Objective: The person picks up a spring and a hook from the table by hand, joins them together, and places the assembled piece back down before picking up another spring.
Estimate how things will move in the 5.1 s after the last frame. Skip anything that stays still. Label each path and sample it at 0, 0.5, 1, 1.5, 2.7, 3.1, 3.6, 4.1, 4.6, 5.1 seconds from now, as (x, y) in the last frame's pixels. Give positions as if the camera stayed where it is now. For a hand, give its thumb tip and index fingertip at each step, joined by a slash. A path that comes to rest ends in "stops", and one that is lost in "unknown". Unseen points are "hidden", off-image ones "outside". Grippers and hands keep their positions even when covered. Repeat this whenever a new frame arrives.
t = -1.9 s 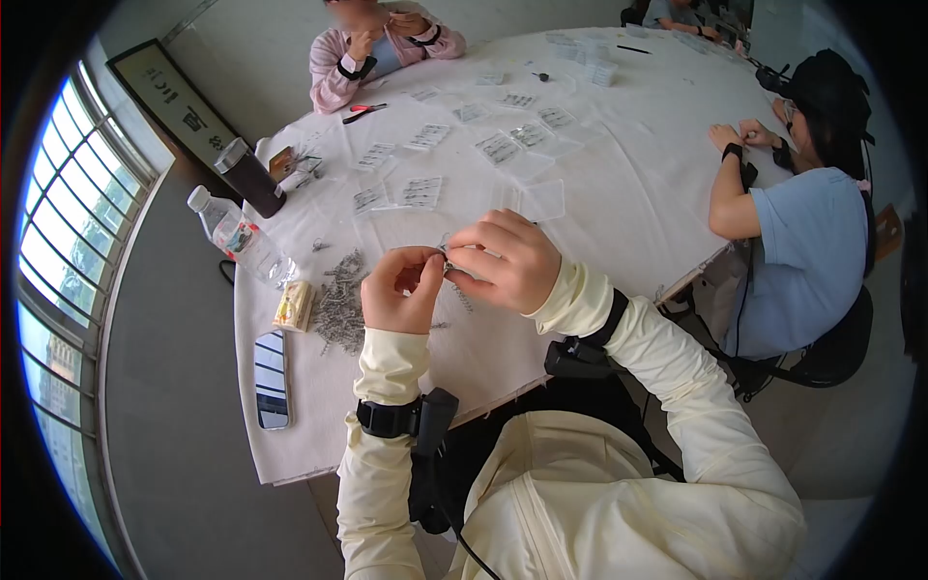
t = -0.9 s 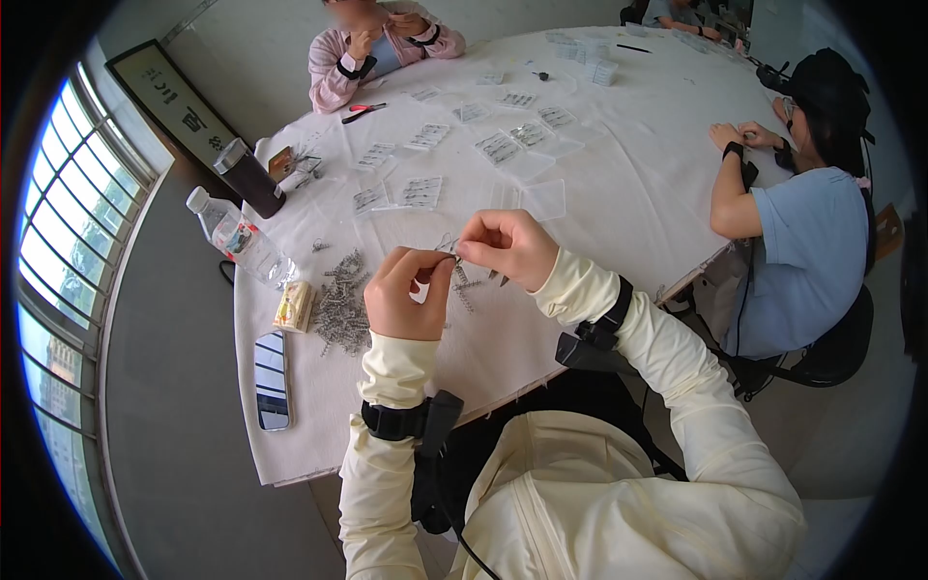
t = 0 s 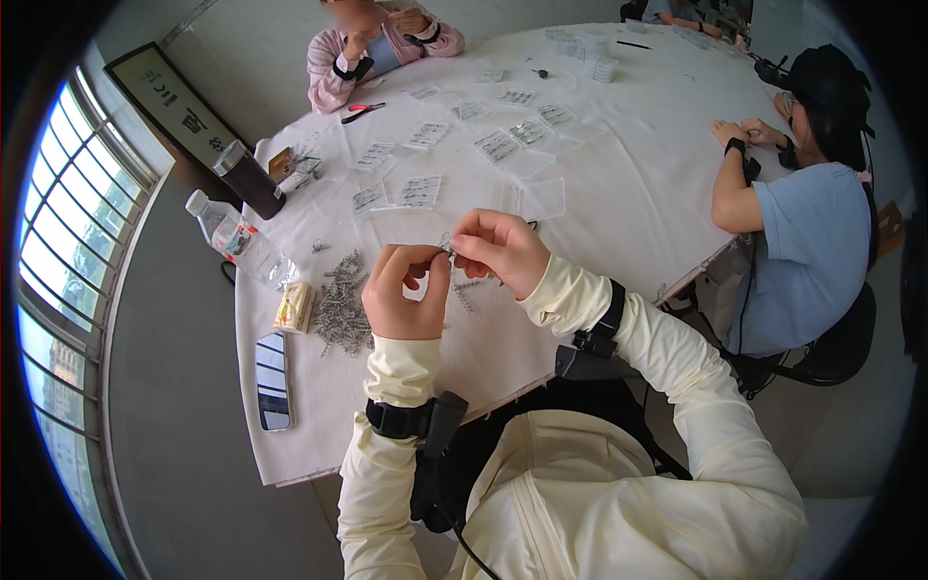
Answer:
left hand: (442, 259)/(437, 256) (438, 256)/(433, 254) (436, 255)/(435, 254) (434, 257)/(435, 253) (438, 257)/(439, 256) (431, 260)/(437, 255) (438, 270)/(438, 262) (464, 284)/(446, 264) (455, 280)/(446, 260) (444, 267)/(447, 269)
right hand: (456, 242)/(454, 246) (458, 246)/(459, 249) (456, 250)/(451, 256) (456, 245)/(449, 251) (450, 265)/(452, 261) (453, 258)/(456, 260) (451, 262)/(456, 262) (451, 255)/(454, 260) (455, 251)/(457, 258) (454, 260)/(456, 264)

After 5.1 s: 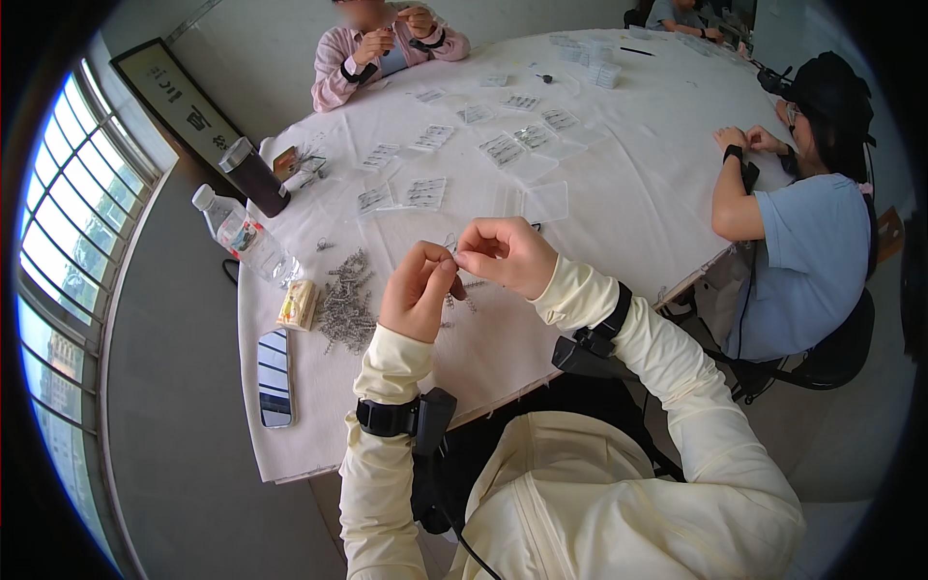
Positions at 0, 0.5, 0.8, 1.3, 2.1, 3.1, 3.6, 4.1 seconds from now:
small metal coil spring: (455, 264) (441, 275) (441, 279) (444, 278) (449, 265) stops
left hand: (449, 265)/(452, 267) (434, 256)/(437, 258) (434, 256)/(435, 257) (435, 250)/(441, 253) (423, 250)/(430, 260) (420, 247)/(427, 255) (422, 246)/(429, 253) (431, 249)/(436, 258)
right hand: (459, 259)/(461, 262) (452, 278)/(452, 269) (445, 283)/(449, 265) (452, 264)/(451, 262) (458, 259)/(459, 261) (457, 250)/(457, 255) (460, 247)/(456, 273) (459, 261)/(451, 275)

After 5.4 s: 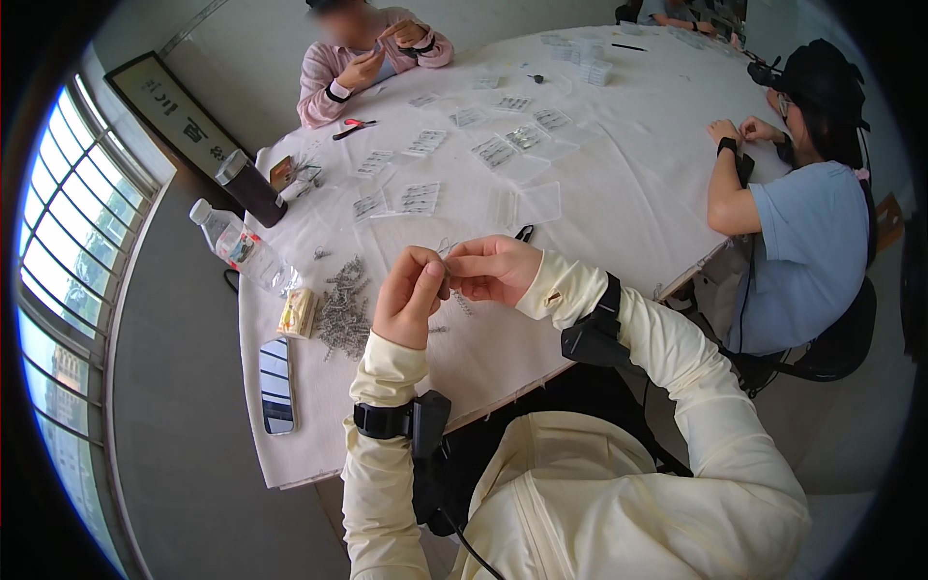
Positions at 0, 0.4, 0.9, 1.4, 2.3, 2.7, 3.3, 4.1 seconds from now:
left hand: (438, 265)/(445, 271) (440, 263)/(444, 269) (417, 257)/(424, 266) (433, 261)/(438, 265) (425, 259)/(427, 269) (429, 259)/(437, 267) (428, 257)/(432, 260) (433, 254)/(444, 255)
right hand: (450, 258)/(446, 271) (450, 267)/(449, 277) (446, 260)/(449, 265) (445, 255)/(449, 262) (444, 262)/(440, 260) (450, 256)/(453, 259) (447, 257)/(444, 260) (455, 247)/(459, 251)

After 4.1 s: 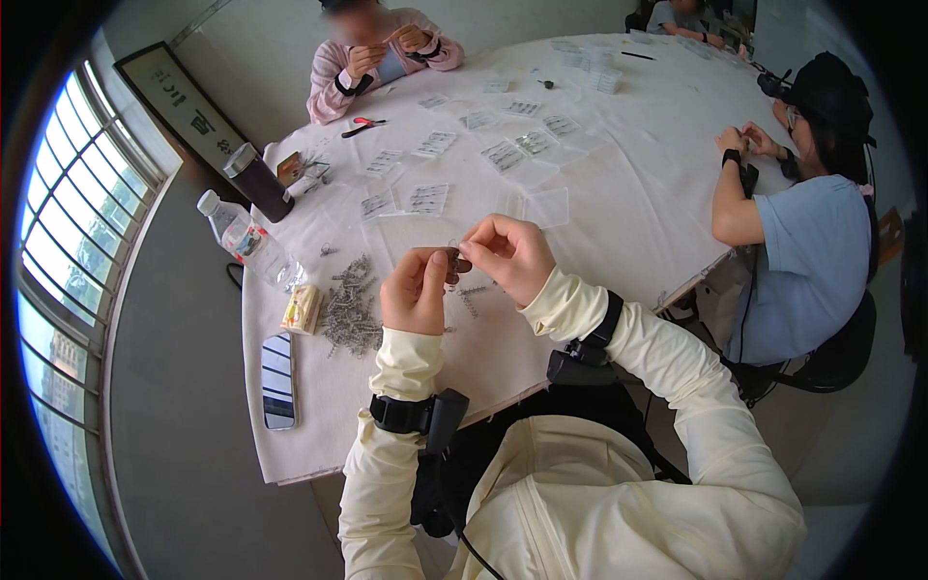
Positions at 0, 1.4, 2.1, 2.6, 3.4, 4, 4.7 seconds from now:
left hand: (443, 255)/(454, 255) (445, 260)/(440, 258) (442, 259)/(444, 257) (439, 259)/(445, 256) (438, 261)/(443, 263) (456, 269)/(453, 260) (455, 271)/(446, 254)

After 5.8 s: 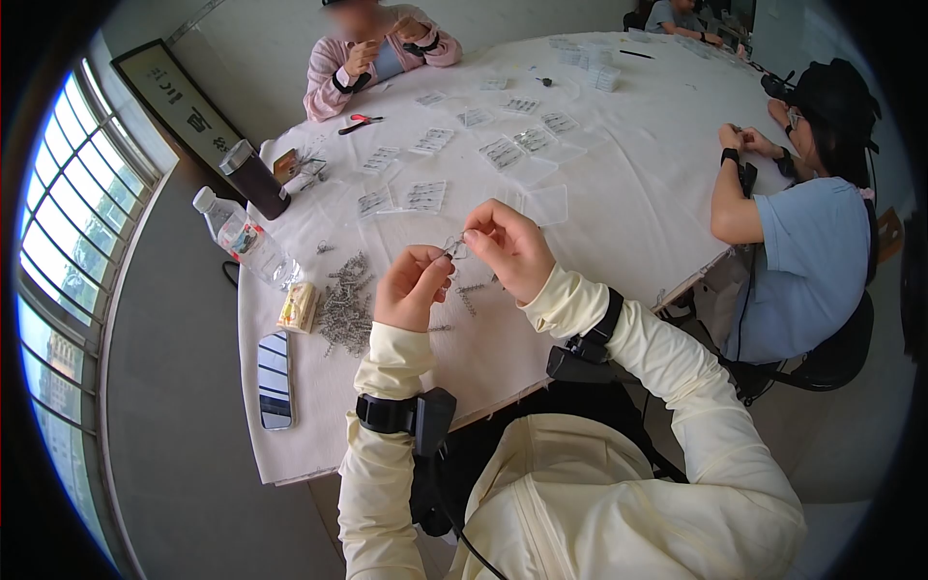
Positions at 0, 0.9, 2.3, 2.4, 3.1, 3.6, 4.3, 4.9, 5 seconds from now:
small metal coil spring: (448, 255) (451, 257) (448, 254) (447, 253) (450, 254) (450, 260) (435, 267) (424, 272) (428, 273)
small metal hook: (457, 244) (452, 253) (450, 250) (449, 248) (457, 248) (452, 252) (429, 259) (420, 259) (422, 263)
left hand: (441, 261)/(446, 257) (443, 262)/(441, 259) (445, 259)/(445, 257) (448, 260)/(446, 256) (440, 261)/(439, 249) (444, 262)/(440, 252) (422, 264)/(421, 252) (415, 270)/(412, 258) (417, 268)/(413, 258)
right hand: (469, 236)/(468, 236) (464, 259)/(465, 252) (469, 257)/(465, 248) (468, 255)/(465, 247) (471, 247)/(473, 241) (466, 263)/(472, 262) (494, 230)/(500, 230) (438, 259)/(429, 251) (434, 261)/(428, 255)

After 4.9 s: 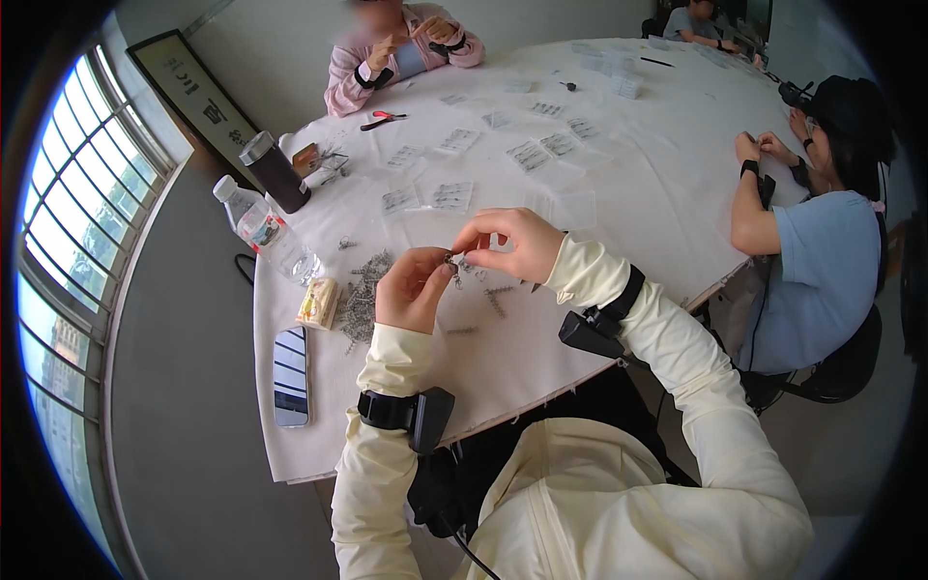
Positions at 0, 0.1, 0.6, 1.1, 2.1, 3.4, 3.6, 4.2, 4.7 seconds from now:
right hand: (472, 259)/(462, 251) (466, 261)/(460, 254) (464, 262)/(465, 254) (509, 253)/(503, 249) (494, 235)/(498, 231) (492, 246)/(499, 248) (497, 246)/(504, 252) (476, 260)/(475, 250) (476, 267)/(486, 241)

